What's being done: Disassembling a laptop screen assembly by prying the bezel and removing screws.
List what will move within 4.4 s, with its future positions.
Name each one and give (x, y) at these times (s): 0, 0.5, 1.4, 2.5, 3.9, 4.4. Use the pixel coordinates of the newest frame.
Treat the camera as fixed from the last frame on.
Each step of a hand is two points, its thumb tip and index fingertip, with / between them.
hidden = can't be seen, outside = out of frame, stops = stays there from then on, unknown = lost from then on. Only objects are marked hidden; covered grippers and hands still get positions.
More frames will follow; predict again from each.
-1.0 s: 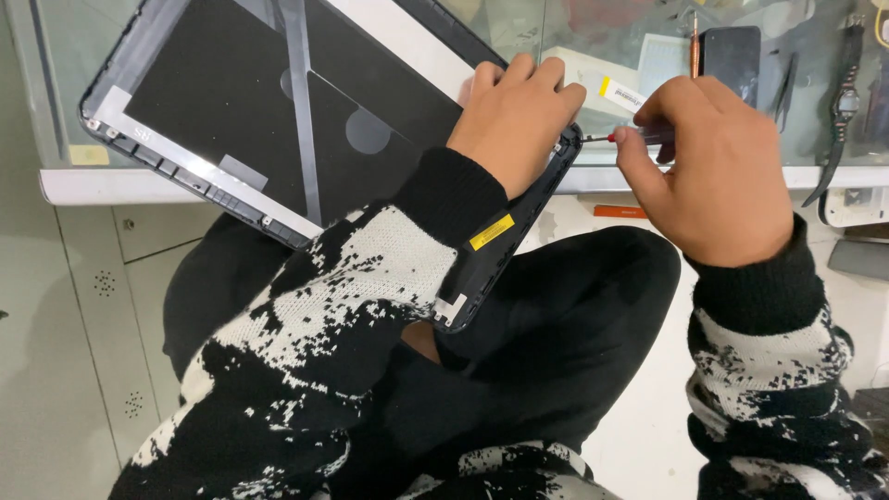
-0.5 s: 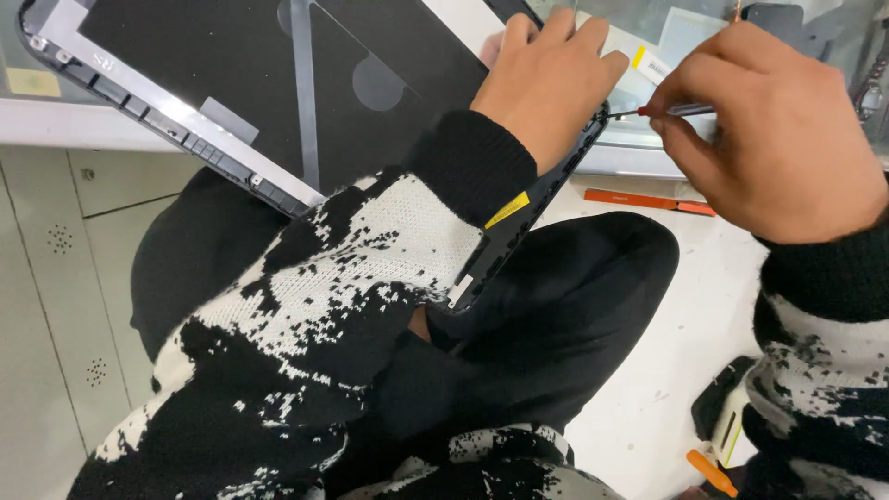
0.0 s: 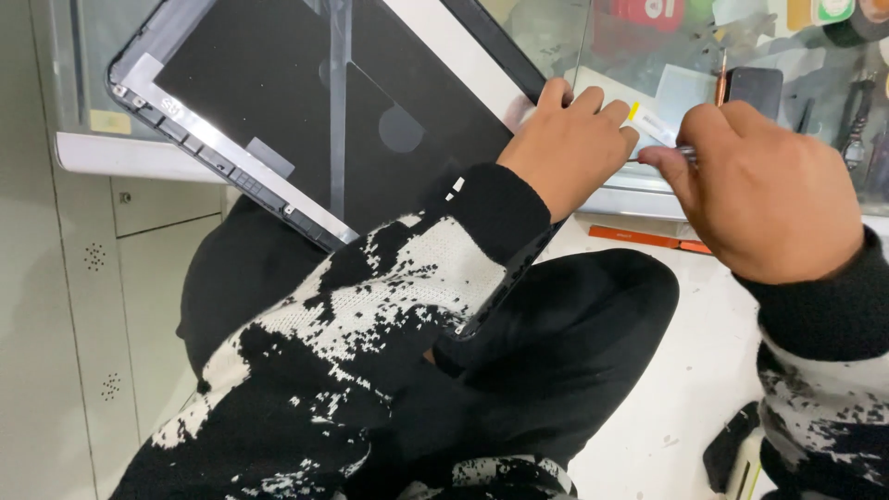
small screwdriver with red and clear handle: (675, 154) (676, 149) (742, 134) (724, 135) (694, 135) (715, 131)
left hand: (579, 142)/(601, 153) (588, 138)/(599, 160) (593, 141)/(603, 157) (601, 168)/(615, 162) (603, 140)/(613, 156) (621, 152)/(618, 159)
right hand: (654, 158)/(711, 164) (692, 158)/(684, 135) (753, 149)/(757, 138) (709, 150)/(717, 135) (680, 143)/(688, 132) (698, 146)/(705, 137)

